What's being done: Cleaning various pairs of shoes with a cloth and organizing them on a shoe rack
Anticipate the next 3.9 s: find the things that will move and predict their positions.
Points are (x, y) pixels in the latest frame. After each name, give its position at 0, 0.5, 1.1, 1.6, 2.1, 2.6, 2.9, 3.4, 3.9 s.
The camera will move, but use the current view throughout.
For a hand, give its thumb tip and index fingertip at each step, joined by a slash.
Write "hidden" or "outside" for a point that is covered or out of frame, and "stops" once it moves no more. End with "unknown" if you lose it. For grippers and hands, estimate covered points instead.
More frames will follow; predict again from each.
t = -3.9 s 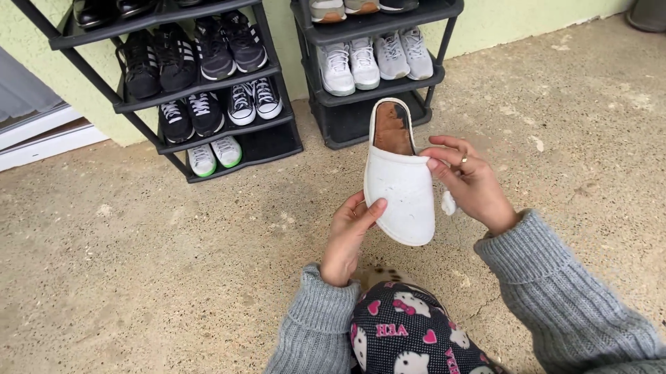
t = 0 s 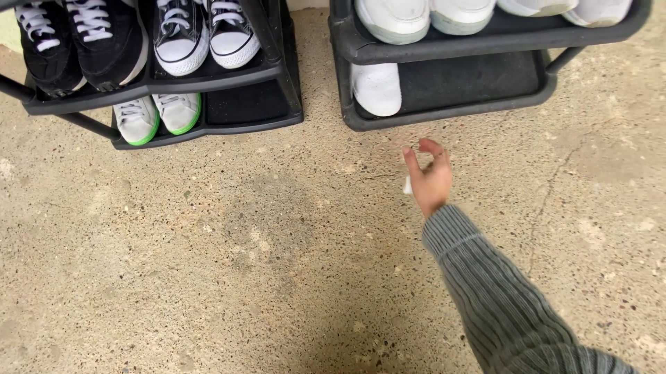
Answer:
crumpled white cloth: (408, 185) outside outside outside outside outside outside outside outside
right hand: (405, 151)/(421, 145) (609, 321)/(608, 310) outside outside outside outside outside outside outside

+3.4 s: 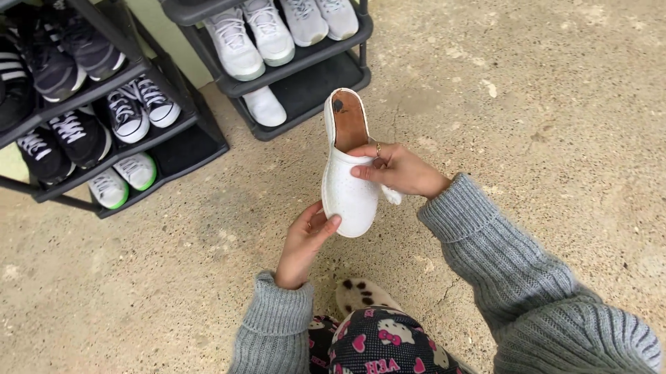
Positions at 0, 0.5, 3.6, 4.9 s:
white clog slipper: (349, 164) (327, 174) (288, 111) (273, 93)
crumpled white cloth: (391, 194) (369, 200) (312, 167) (296, 153)
right hand: (349, 174)/(344, 157) (339, 169)/(339, 161) (298, 147)/(323, 138) (290, 134)/(290, 113)

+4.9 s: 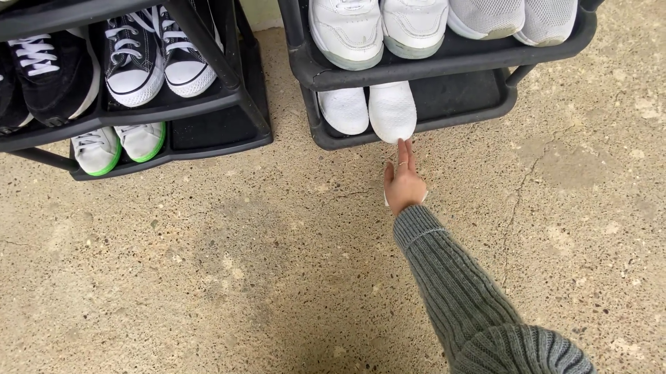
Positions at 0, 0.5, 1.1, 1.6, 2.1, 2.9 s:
white clog slipper: (392, 107) (387, 107) (400, 96) stops
crumpled white cloth: (387, 198) (389, 185) (367, 251) (363, 349) outside hidden
right hand: (387, 168)/(401, 140) (388, 159)/(394, 129) (375, 210)/(383, 192) (374, 301)/(370, 282) (441, 357)/(418, 328) unknown

